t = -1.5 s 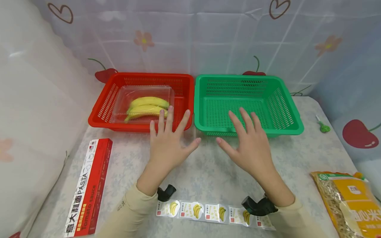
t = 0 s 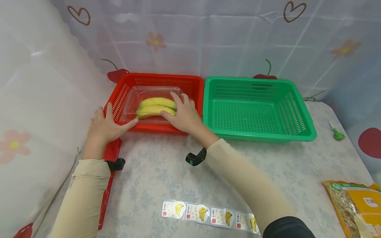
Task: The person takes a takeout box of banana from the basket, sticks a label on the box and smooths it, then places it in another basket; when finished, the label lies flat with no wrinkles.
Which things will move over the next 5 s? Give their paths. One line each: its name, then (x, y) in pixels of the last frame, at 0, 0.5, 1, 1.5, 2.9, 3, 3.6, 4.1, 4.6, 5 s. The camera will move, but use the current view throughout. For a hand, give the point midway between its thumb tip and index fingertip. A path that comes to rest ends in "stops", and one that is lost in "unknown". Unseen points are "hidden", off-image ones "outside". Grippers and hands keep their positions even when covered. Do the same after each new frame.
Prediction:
clear plastic box of bananas: (153, 105) (153, 105) (153, 105) (152, 105) (155, 94) (155, 91) (162, 95) (177, 116) (186, 133) (193, 144)
left hand: (124, 111) (124, 112) (124, 113) (123, 113) (123, 113) (123, 114) (123, 113) (123, 113) (122, 113) (123, 96)
right hand: (167, 102) (168, 100) (170, 98) (171, 96) (177, 83) (180, 81) (195, 84) (213, 105) (223, 123) (229, 133)

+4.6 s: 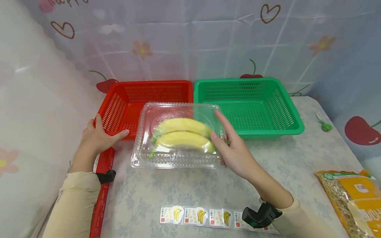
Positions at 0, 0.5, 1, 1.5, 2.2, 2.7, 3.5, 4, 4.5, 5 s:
clear plastic box of bananas: (178, 136) (185, 146) (190, 153) (195, 162) (204, 169) (210, 171) (232, 169) (240, 168) (244, 167) (248, 167)
left hand: (114, 122) (113, 105) (147, 136) (167, 161) (178, 171) (187, 173) (208, 167) (216, 167) (221, 166) (225, 167)
right hand: (214, 123) (220, 133) (226, 142) (229, 150) (235, 159) (242, 162) (261, 161) (270, 160) (276, 159) (280, 159)

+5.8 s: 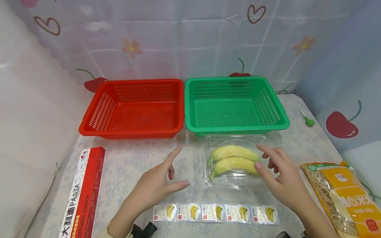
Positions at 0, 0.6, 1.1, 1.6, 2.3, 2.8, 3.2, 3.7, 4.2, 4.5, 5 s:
white banana label sticker: (164, 212) (164, 212) (164, 212) (164, 212) (165, 205) (166, 205) (166, 206) (163, 204) (162, 198) (164, 197) (183, 177)
left hand: (187, 165) (170, 180) (164, 207) (163, 209) (163, 209) (163, 207) (160, 204) (158, 203) (155, 197) (156, 195) (174, 178)
right hand: (257, 156) (217, 169) (182, 194) (172, 196) (170, 204) (170, 205) (170, 205) (169, 204) (165, 199) (166, 197) (184, 180)

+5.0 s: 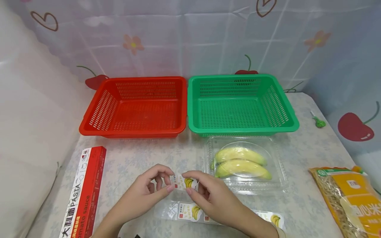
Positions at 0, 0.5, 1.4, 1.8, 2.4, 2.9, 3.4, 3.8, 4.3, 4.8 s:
white banana label sticker: (184, 182) (219, 166) (247, 157) stops
left hand: (175, 182) (215, 161) (242, 154) (243, 156) (242, 158) (237, 160) (238, 161) (232, 161) (223, 161) (225, 162)
right hand: (185, 185) (221, 168) (251, 156) (253, 157) (251, 160) (258, 163) (258, 164) (268, 153) (288, 127) (288, 116)

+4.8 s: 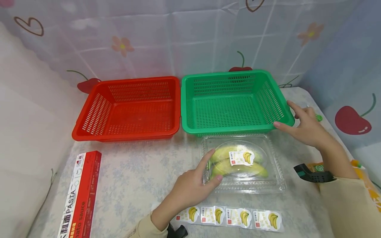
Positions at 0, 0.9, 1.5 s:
clear plastic box of bananas: (241, 163) (232, 172) (222, 185)
white banana label sticker: (242, 157) (231, 168) (221, 180)
left hand: (220, 162) (202, 170) (185, 178)

